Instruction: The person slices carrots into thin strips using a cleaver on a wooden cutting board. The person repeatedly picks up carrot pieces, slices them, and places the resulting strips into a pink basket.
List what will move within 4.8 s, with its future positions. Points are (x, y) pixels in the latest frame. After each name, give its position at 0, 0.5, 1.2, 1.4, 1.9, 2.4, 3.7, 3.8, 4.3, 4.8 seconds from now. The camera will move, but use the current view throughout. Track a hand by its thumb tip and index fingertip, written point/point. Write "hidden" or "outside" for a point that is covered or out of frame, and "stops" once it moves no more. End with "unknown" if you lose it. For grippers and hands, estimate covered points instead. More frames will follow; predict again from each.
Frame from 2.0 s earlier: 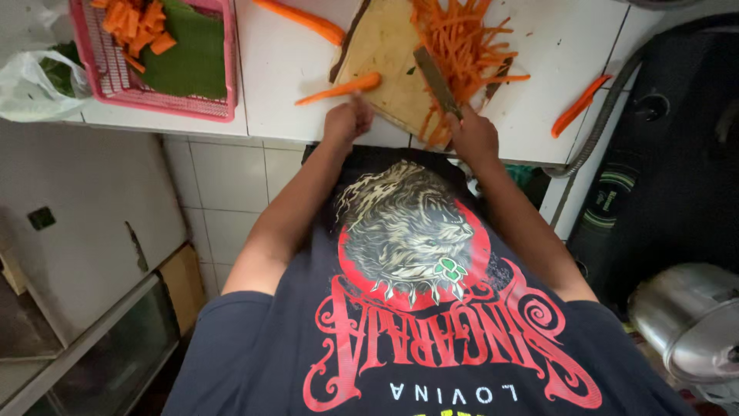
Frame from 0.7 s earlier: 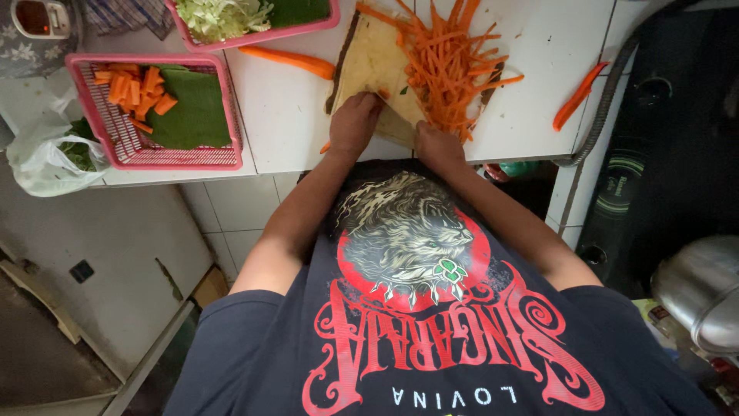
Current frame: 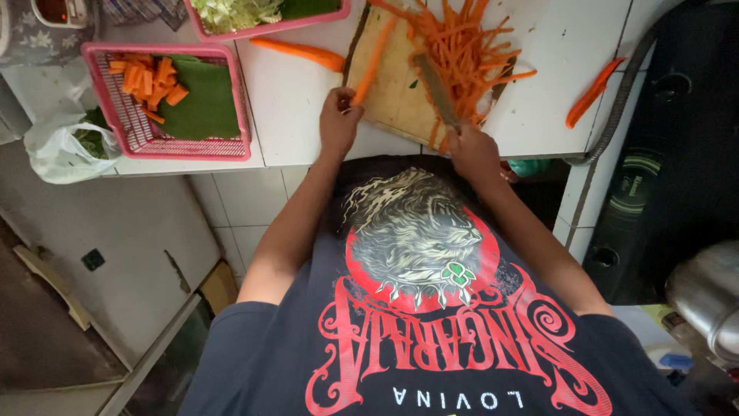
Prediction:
steel cleaver with orange handle: (435, 89) (425, 103) (407, 104) (441, 90) (444, 67) (386, 98) (392, 107) (392, 106) (391, 103) (409, 107)
thick peeled carrot piece: (371, 72) (375, 84) (343, 99) (319, 77) (342, 52) (345, 83) (350, 108) (350, 110) (344, 103) (339, 96)
left hand: (360, 104)/(351, 91) (362, 117)/(359, 98) (334, 100)/(332, 87) (294, 71)/(306, 52) (286, 8)/(336, 7) (276, 48)/(340, 50) (291, 71)/(353, 70) (294, 75)/(354, 67) (321, 75)/(366, 58) (265, 60)/(349, 55)
right hand: (450, 130)/(458, 125) (423, 131)/(431, 134) (428, 134)/(440, 133) (451, 132)/(459, 134) (445, 133)/(439, 141) (414, 159)/(424, 164) (406, 170)/(410, 174) (404, 169)/(411, 173) (416, 172)/(418, 175) (429, 177)/(426, 178)

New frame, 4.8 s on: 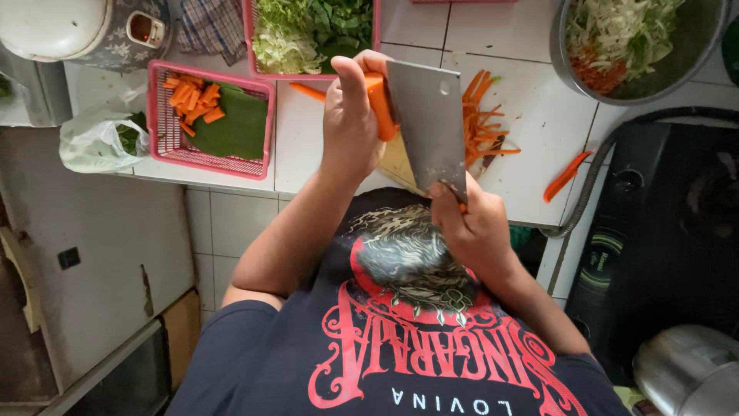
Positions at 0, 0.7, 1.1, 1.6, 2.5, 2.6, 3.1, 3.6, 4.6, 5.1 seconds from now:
steel cleaver with orange handle: (430, 127) (416, 135) (423, 133) (459, 115) (571, 156) (559, 151) (460, 160) (455, 165) (459, 161) (456, 157)
thick peeled carrot piece: (380, 106) (380, 132) (387, 134) (392, 89) (435, 127) (424, 128) (418, 130) (415, 133) (421, 139) (416, 145)
left hand: (337, 65)/(392, 79) (352, 80)/(395, 95) (370, 84)/(403, 97) (375, 68)/(400, 87) (423, 76)/(447, 98) (404, 77)/(436, 99) (380, 89)/(426, 110) (384, 89)/(428, 117) (415, 104)/(438, 117) (428, 107)/(437, 117)
right hand: (439, 185)/(435, 188) (427, 194)/(424, 198) (424, 190)/(424, 198) (464, 182)/(463, 200) (537, 205)/(526, 217) (526, 203)/(517, 216) (461, 211)/(459, 212) (456, 213)/(455, 216) (455, 211)/(452, 213) (452, 214)/(451, 225)

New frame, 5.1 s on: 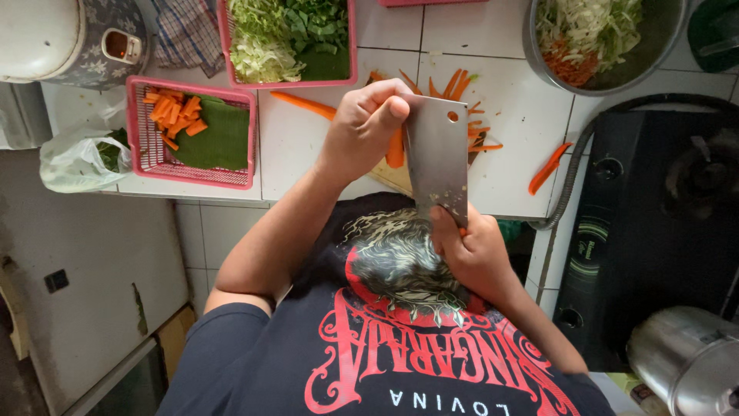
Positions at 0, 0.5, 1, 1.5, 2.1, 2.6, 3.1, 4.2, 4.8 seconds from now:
steel cleaver with orange handle: (438, 155) (431, 147) (426, 141) (426, 140) (427, 136) (453, 140) (426, 148) (423, 150) (524, 139)
thick peeled carrot piece: (395, 144) (374, 100) (367, 97) (369, 97) (377, 96) (359, 107) (369, 118) (374, 125) (401, 105)
left hand: (404, 106)/(415, 116) (389, 89)/(405, 100) (384, 80)/(396, 105) (394, 79)/(401, 104) (393, 93)/(393, 85) (329, 73)/(380, 76) (342, 92)/(391, 91) (356, 105)/(394, 96) (373, 75)/(420, 87)
right hand: (436, 212)/(437, 223) (425, 201)/(423, 205) (420, 197)/(418, 202) (421, 196)/(419, 205) (430, 195)/(429, 198) (440, 206)/(439, 233) (426, 208)/(430, 235) (417, 206)/(421, 225) (490, 195)/(482, 227)

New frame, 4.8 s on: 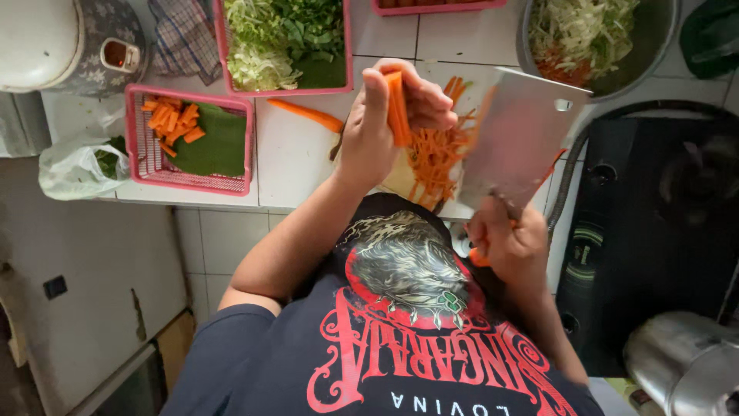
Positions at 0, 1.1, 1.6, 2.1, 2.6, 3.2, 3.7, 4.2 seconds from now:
steel cleaver with orange handle: (520, 141) (541, 171) (450, 176) (449, 180) (438, 163) (434, 157) (438, 160) (435, 154)
thick peeled carrot piece: (397, 109) (419, 144) (407, 139) (405, 140) (403, 135) (403, 133) (404, 125) (409, 115)
left hand: (369, 80)/(416, 92) (399, 154)/(441, 149) (378, 124)/(428, 130) (385, 126)/(425, 134) (384, 96)/(420, 121) (388, 95)/(408, 123) (383, 102)/(419, 117) (394, 99)/(416, 124)
right hand: (487, 197)/(480, 229) (500, 220)/(488, 247) (449, 225)/(446, 226) (446, 226)/(443, 229) (434, 214)/(435, 216) (431, 208)/(432, 210) (427, 206)/(426, 203) (432, 205)/(430, 202)

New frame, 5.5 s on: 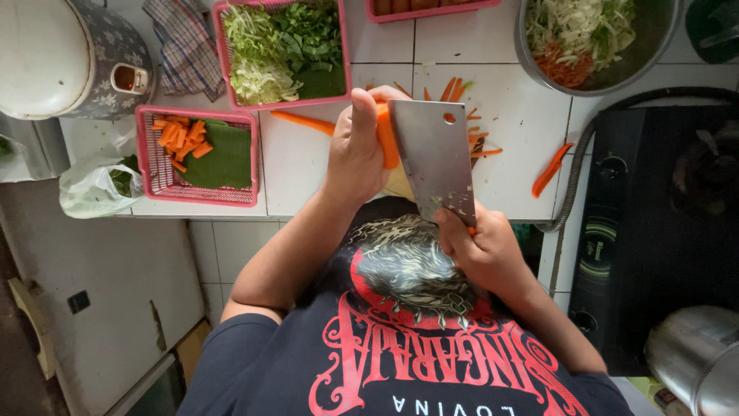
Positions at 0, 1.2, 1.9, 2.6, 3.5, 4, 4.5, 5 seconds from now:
steel cleaver with orange handle: (434, 157) (436, 137) (506, 147) (417, 179) (394, 174) (394, 180) (391, 174) (393, 182)
thick peeled carrot piece: (387, 135) (397, 126) (397, 140) (377, 159) stops
left hand: (354, 97)/(409, 112) (386, 89)/(405, 115) (394, 114)/(406, 131) (371, 166)/(372, 158) stops
right hand: (441, 214)/(443, 225) (444, 194)/(443, 208) (495, 189)/(491, 197) (415, 193)/(422, 198) (403, 189)/(409, 190) (406, 195)/(414, 198) (402, 191)/(409, 192) (408, 197)/(416, 200)

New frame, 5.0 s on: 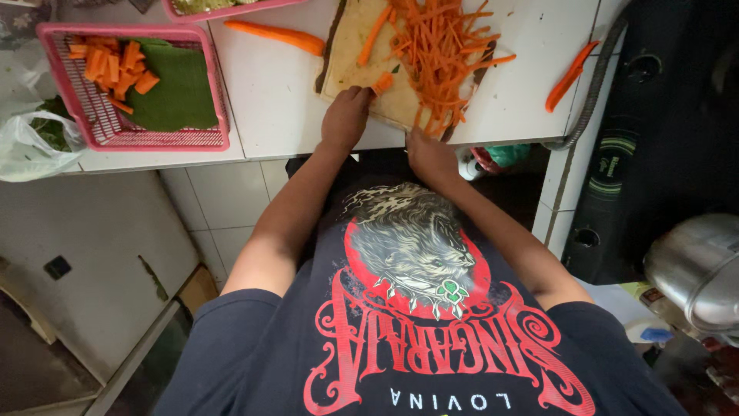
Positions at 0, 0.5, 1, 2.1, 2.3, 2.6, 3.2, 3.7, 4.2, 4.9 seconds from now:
steel cleaver with orange handle: (390, 120) (391, 120) (387, 100) (388, 120) (384, 113) (386, 107) (377, 112) (385, 121) stops
thick peeled carrot piece: (374, 91) (371, 99) (369, 99) (366, 102) (361, 102) (362, 107) hidden hidden hidden hidden
left hand: (365, 106)/(370, 94) (366, 104)/(368, 93) (365, 107)/(366, 98) (365, 108)/(363, 105) (367, 110)/(362, 108) (363, 110)/(360, 103) (364, 106)/(359, 104) stops

